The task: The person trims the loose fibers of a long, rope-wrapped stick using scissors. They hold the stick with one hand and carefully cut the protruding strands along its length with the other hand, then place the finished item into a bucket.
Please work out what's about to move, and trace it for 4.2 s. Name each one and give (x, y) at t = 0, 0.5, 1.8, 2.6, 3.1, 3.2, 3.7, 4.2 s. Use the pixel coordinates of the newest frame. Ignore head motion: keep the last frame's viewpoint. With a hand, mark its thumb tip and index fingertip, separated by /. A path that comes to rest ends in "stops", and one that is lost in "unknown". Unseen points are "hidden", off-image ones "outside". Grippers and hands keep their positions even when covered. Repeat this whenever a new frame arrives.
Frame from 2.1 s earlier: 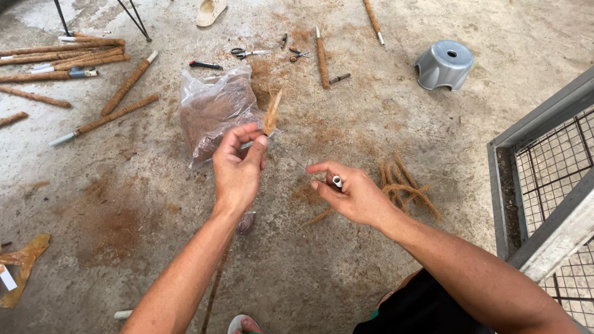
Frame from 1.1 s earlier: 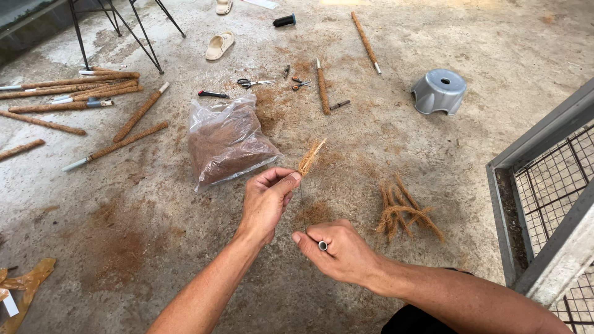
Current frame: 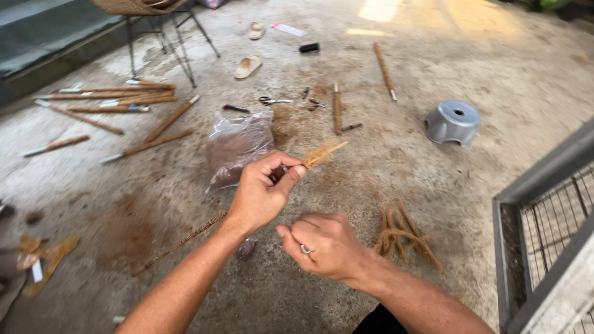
thin rope-wrapped stick: (230, 210) (208, 238) (155, 308) (167, 324) (181, 280) (188, 268) (224, 263) (234, 275)
white spool of black thread: (305, 249) (337, 208) (335, 232) (338, 219) (352, 220) (356, 224) (350, 260) (382, 286)
left hand: (303, 171)/(302, 168) (256, 200)/(258, 188) (247, 275)/(249, 274) (258, 270)/(263, 264) (260, 231)/(266, 227) (262, 233)/(270, 230) (283, 235)/(276, 226) (299, 207)/(285, 185)
right hand: (282, 232)/(304, 247) (301, 199)/(327, 212) (327, 238)/(319, 222) (328, 230)/(329, 220) (339, 218)/(338, 206) (341, 219)/(340, 208) (336, 240)/(336, 229) (313, 168)/(313, 166)

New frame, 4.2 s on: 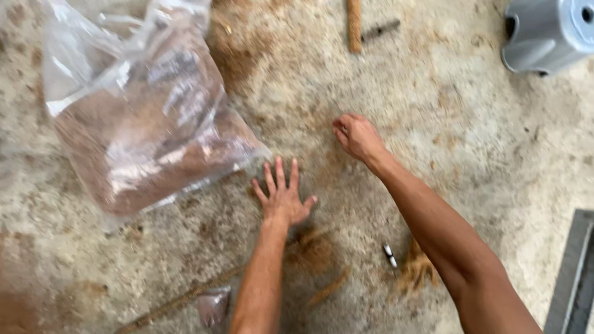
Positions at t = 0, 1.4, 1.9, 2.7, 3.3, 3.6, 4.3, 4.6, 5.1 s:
thin rope-wrapped stick: (213, 282) (213, 282) (213, 282) (213, 282) (213, 282) (213, 282) (250, 304) (283, 328) outside
small black and orange scissors: hidden (301, 91) outside outside outside outside outside outside outside
left hand: (316, 200)/(292, 159) (326, 210)/(306, 164) (303, 229)/(275, 190) outside outside outside/(372, 332) (307, 270)/(309, 265) (326, 287)/(329, 281) (337, 302)/(337, 297)
right hand: (339, 129)/(338, 122) (357, 110)/(348, 113) (412, 275)/(407, 279) outside outside outside outside/(343, 327) outside/(347, 317) outside/(346, 309)

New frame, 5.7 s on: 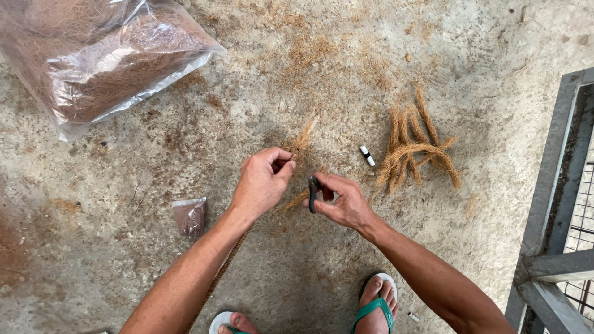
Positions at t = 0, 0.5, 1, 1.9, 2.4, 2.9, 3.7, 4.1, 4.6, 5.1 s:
thin rope-wrapped stick: (246, 232) (247, 227) (249, 218) (246, 221) (248, 220) (237, 212) outside outside outside outside
small black and orange scissors: (313, 190) (315, 183) (312, 173) (316, 181) (316, 176) (353, 144) (363, 184) (418, 212) (301, 187) (336, 167)
left hand: (292, 166)/(293, 163) (292, 167)/(292, 162) (295, 171)/(295, 166) (296, 172)/(297, 167) (298, 172)/(298, 167) (282, 166)/(282, 163) (282, 197)/(281, 181) (299, 247)/(298, 232) (233, 239)/(232, 226) (242, 238)/(238, 215)
right hand: (305, 206)/(306, 180) (306, 200)/(309, 168) (310, 195)/(309, 169) (310, 203)/(310, 172) (311, 199)/(314, 168) (342, 154)/(347, 143) (352, 191)/(359, 181) (355, 243)/(377, 194) (256, 243)/(258, 186) (287, 204)/(302, 152)

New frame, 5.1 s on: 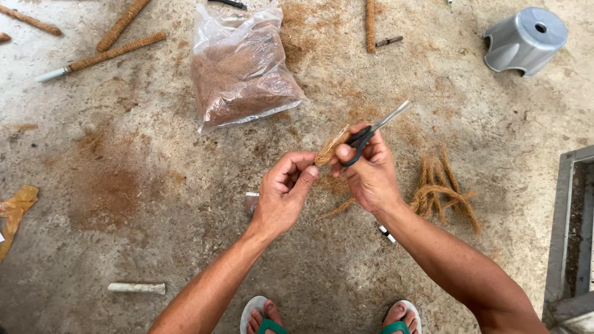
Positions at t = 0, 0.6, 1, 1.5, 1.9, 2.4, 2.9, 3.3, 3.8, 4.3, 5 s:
thin rope-wrapped stick: (286, 197) (295, 199) (302, 203) (292, 225) (292, 224) (292, 231) (287, 235) (280, 237) (275, 237) (272, 231) (285, 236)
small black and orange scissors: (369, 134) (377, 154) (385, 153) (402, 147) (349, 163) (345, 170) (344, 174) (339, 171) stops
left hand: (316, 171)/(316, 159) (319, 169)/(324, 153) (329, 174)/(336, 160) (315, 167)/(322, 151) (311, 163)/(319, 153) (319, 177)/(325, 159) (318, 177)/(323, 168) (320, 173)/(320, 166) stops
right hand: (344, 149)/(354, 130) (349, 160)/(364, 146) (354, 160)/(375, 142) (369, 160)/(380, 138) (345, 190)/(347, 145) (347, 196)/(346, 157) (350, 198)/(342, 165) (342, 198)/(341, 166) (341, 195)/(340, 166) (340, 190)/(335, 169) (339, 191)/(339, 160)

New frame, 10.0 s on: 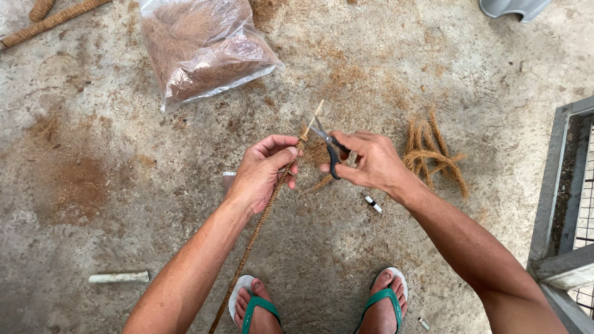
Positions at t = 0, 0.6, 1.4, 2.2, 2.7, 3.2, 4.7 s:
thin rope-wrapped stick: (264, 217) (265, 213) (266, 213) (263, 218) (258, 222) (250, 211) outside
small black and orange scissors: (329, 142) (327, 147) (325, 147) (325, 145) (322, 149) (331, 138) (377, 144)
left hand: (294, 150)/(297, 143) (292, 147)/(296, 138) (292, 146)/(296, 137) (300, 150)/(301, 143) (302, 155)/(299, 142) (299, 159)/(295, 144) (300, 145)/(314, 114)
right hand: (326, 170)/(328, 135) (324, 176)/(327, 137) (323, 171)/(324, 137) (332, 166)/(329, 138) (324, 175)/(324, 142) (330, 158)/(331, 137) (360, 170)/(367, 113)

